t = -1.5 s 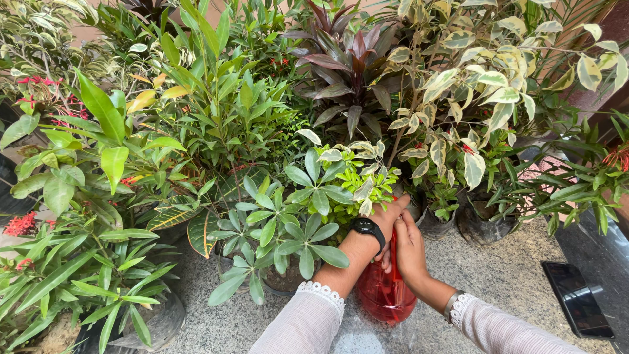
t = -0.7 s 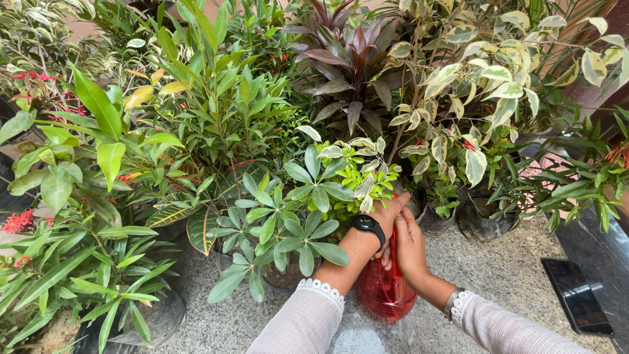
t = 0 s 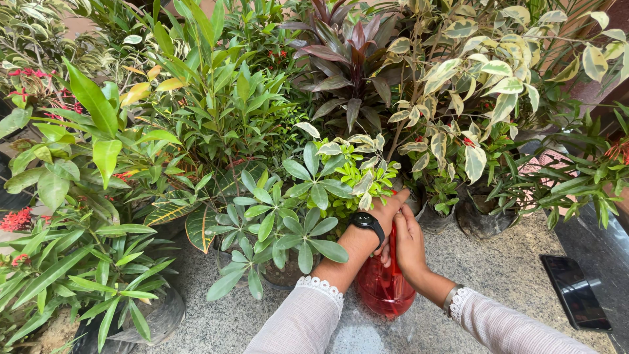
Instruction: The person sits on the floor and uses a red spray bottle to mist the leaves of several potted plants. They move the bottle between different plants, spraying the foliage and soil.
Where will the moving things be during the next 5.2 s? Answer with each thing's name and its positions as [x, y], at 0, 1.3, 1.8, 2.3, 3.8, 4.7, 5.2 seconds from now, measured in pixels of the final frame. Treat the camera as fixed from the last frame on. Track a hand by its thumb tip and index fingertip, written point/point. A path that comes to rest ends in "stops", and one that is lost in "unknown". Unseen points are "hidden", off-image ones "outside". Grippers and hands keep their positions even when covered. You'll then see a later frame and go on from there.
left hand: [387, 229]/[406, 188] [394, 217]/[405, 190] [401, 211]/[408, 190] [402, 220]/[410, 191] [398, 216]/[406, 189] stops

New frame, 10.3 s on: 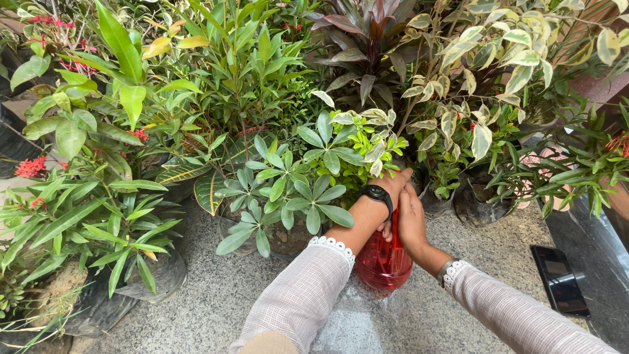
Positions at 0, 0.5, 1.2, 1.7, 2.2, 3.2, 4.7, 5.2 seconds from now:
red spray bottle: [384, 250] [385, 250] [385, 249] [388, 250] [398, 251] [400, 252] [390, 250] [387, 251]
left hand: [399, 191]/[408, 170] [401, 191]/[408, 171] [400, 191]/[408, 169] [403, 193]/[413, 169] [424, 196]/[434, 183] [422, 198]/[434, 180] [406, 190]/[413, 171] [406, 190]/[413, 169]
right hand: [404, 188]/[390, 182] [403, 189]/[392, 179] [404, 188]/[391, 180] [409, 191]/[395, 181] [434, 201]/[425, 186] [435, 199]/[429, 185] [411, 189]/[400, 179] [410, 189]/[398, 178]

